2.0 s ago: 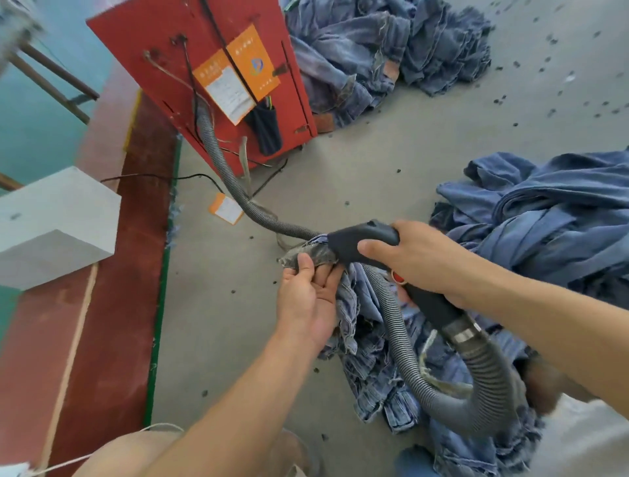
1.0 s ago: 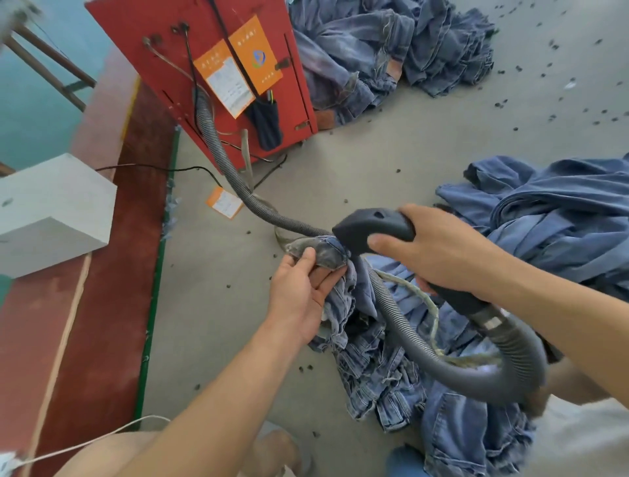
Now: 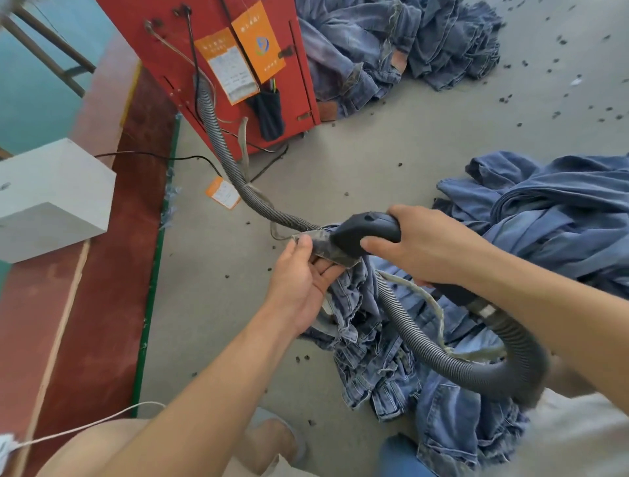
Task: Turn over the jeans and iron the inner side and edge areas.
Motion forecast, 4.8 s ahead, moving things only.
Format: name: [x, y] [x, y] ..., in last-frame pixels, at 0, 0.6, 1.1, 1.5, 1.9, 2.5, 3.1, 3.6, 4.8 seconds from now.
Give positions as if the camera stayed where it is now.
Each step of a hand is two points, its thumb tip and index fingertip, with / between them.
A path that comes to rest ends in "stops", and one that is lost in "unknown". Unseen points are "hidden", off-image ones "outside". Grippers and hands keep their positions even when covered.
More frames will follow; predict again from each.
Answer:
black handheld nozzle with grey ribbed hose: [378, 229] [398, 206] [379, 228] [386, 236] [392, 227] [395, 208] [395, 202] [403, 203] [381, 235]
blue jeans with camouflage pocket flaps: [352, 290] [353, 279] [356, 286] [362, 288] [357, 282] [343, 289] [364, 279] [356, 290] [365, 299]
left hand: [306, 236]/[324, 236] [320, 246]/[338, 237] [317, 240]/[330, 232] [330, 241]/[328, 243] [323, 237]/[325, 228] [320, 247]/[332, 253] [337, 257]/[360, 247] [334, 291]/[350, 259] [345, 277]/[361, 248]
right hand: [364, 238]/[385, 236] [384, 215]/[405, 219] [363, 242]/[387, 234] [376, 246]/[399, 243] [378, 237]/[401, 237] [381, 221]/[404, 223] [378, 209]/[396, 217] [389, 210]/[403, 217] [366, 245]/[388, 245]

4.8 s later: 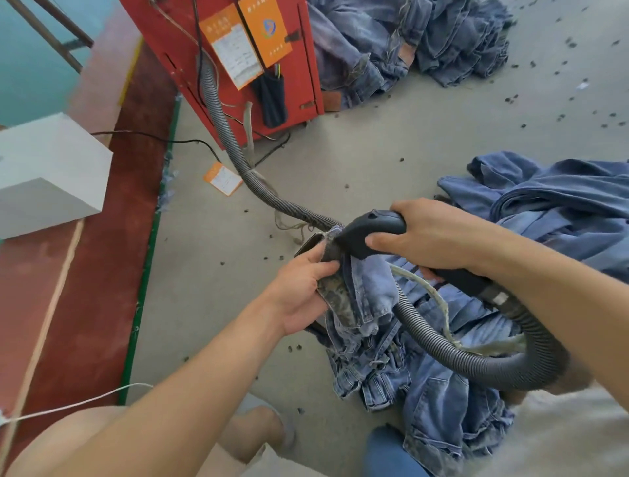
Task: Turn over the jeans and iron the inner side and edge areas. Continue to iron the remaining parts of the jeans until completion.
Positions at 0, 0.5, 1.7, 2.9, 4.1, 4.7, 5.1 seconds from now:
black handheld nozzle with grey ribbed hose: [381, 226] [386, 203] [375, 206] [387, 195] [350, 280] [342, 258] [330, 255]
blue jeans with camouflage pocket flaps: [362, 290] [363, 282] [359, 272] [360, 276] [305, 273] [309, 278] [307, 282]
left hand: [342, 268]/[360, 240] [346, 267]/[363, 241] [336, 274]/[361, 238] [335, 285]/[365, 239] [269, 245]/[280, 248] [271, 255]/[285, 252] [272, 254]/[288, 249]
right hand: [366, 236]/[388, 237] [372, 210]/[388, 218] [362, 217]/[383, 218] [372, 200]/[382, 212] [347, 292]/[360, 282] [343, 260]/[354, 269] [330, 261]/[341, 268]

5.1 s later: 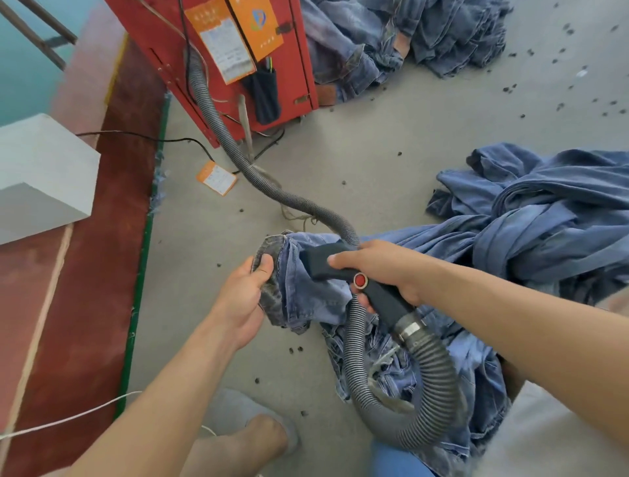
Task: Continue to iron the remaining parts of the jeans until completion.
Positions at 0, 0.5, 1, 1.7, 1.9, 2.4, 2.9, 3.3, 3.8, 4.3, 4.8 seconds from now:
black handheld nozzle with grey ribbed hose: [329, 258] [387, 211] [369, 228] [397, 209] [384, 229] [374, 230] [365, 228] [366, 227] [367, 222] [388, 212] [383, 223]
blue jeans with camouflage pocket flaps: [307, 285] [312, 278] [336, 291] [339, 276] [349, 288] [356, 288] [352, 291] [355, 293] [354, 293] [331, 266] [332, 264]
left hand: [269, 257]/[285, 252] [270, 257]/[295, 249] [347, 258]/[353, 265] [347, 262]/[344, 248] [350, 271]/[353, 252] [344, 275]/[354, 251] [341, 278]/[351, 246] [341, 282]/[353, 255] [342, 282]/[359, 258] [319, 247]/[330, 248] [329, 234]/[338, 241]
right hand: [330, 263]/[341, 270] [368, 224]/[380, 231] [362, 263]/[377, 233] [390, 236]/[402, 217] [376, 252]/[386, 241] [370, 251]/[378, 250] [360, 249]/[369, 245] [361, 249]/[368, 244] [365, 242]/[370, 236] [366, 236]/[390, 226] [374, 249]/[389, 236]

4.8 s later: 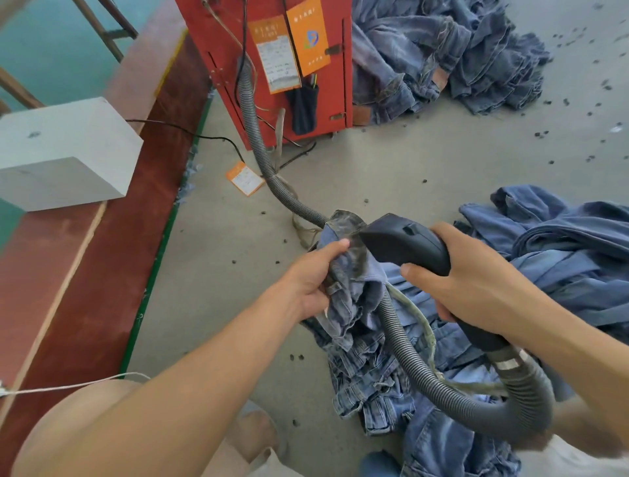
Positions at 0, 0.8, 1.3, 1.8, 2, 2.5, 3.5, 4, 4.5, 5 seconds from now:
black handheld nozzle with grey ribbed hose: [413, 243] [413, 247] [404, 246] [386, 259] [397, 235] [408, 234] [386, 247] [389, 263] [392, 252] [412, 250]
blue jeans with camouflage pocket flaps: [352, 275] [341, 272] [348, 278] [340, 290] [342, 292] [348, 305] [339, 300] [345, 304] [348, 303] [338, 302]
left hand: [354, 247]/[360, 255] [329, 250]/[333, 244] [327, 239]/[329, 228] [308, 226]/[346, 238] [329, 256]/[342, 256] [330, 290]/[319, 257] [322, 251]/[314, 242] [329, 282]/[323, 243] [333, 283]/[326, 240] [316, 277]/[323, 244]
right hand: [400, 267]/[416, 256] [407, 268]/[415, 261] [396, 268]/[407, 261] [381, 283]/[387, 275] [387, 253]/[394, 251] [398, 252]/[403, 248] [380, 266]/[388, 259] [376, 279]/[377, 279] [377, 271]/[385, 277] [408, 270]/[413, 262]

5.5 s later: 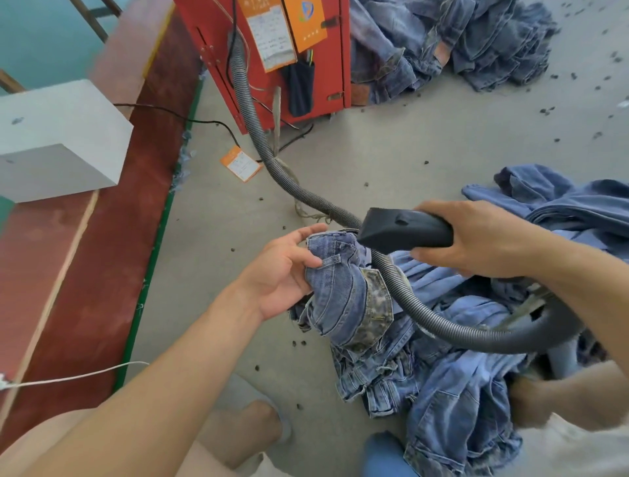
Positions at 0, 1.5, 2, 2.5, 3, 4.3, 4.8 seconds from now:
black handheld nozzle with grey ribbed hose: [415, 228] [415, 214] [393, 249] [378, 257] [386, 259] [402, 247] [394, 256]
blue jeans with camouflage pocket flaps: [346, 293] [337, 301] [343, 299] [348, 305] [347, 309] [328, 308] [331, 310]
left hand: [322, 268]/[333, 231] [305, 264]/[320, 270] [323, 249]/[342, 251] [327, 254]/[348, 246] [320, 272]/[339, 251] [280, 301]/[261, 269] [305, 293]/[298, 299]
right hand: [411, 250]/[407, 232] [407, 232]/[418, 223] [390, 266]/[392, 248] [373, 276]/[372, 253] [386, 279]/[380, 256] [394, 261]/[398, 249] [388, 271]/[394, 259]

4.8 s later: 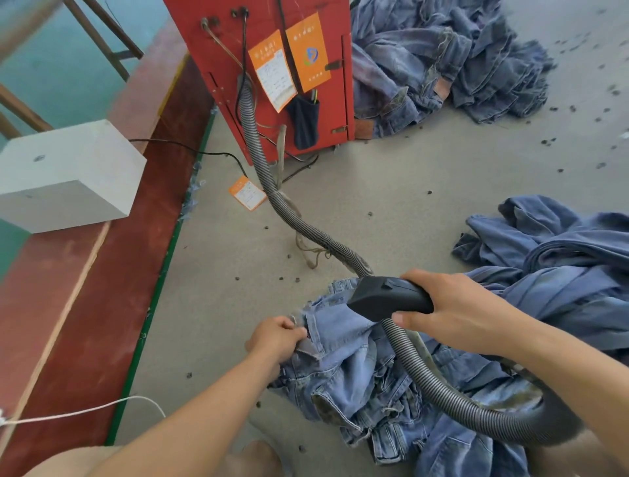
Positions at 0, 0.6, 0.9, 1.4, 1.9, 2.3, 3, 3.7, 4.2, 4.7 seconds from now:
black handheld nozzle with grey ribbed hose: [396, 297] [380, 317] [385, 300] [396, 311] [384, 290] [393, 277] [404, 267] [411, 274] [412, 268] [403, 287]
blue jeans with camouflage pocket flaps: [334, 346] [339, 348] [344, 349] [352, 350] [352, 346] [354, 343] [360, 339] [353, 339] [359, 339] [365, 345]
left hand: [307, 328]/[300, 335] [308, 287]/[314, 285] [311, 287]/[317, 286] [322, 291]/[336, 289] [331, 298]/[346, 286] [343, 316]/[352, 281] [351, 301]/[346, 309] [329, 300]/[333, 299] [341, 295]/[345, 291] [349, 298]/[356, 292]
right hand: [391, 313]/[396, 300] [373, 332]/[381, 320] [380, 311]/[392, 309] [396, 325]/[407, 317] [379, 301]/[391, 298] [389, 290]/[395, 291] [399, 278]/[402, 281] [407, 284]/[416, 289] [404, 281]/[414, 282] [398, 300]/[408, 301]

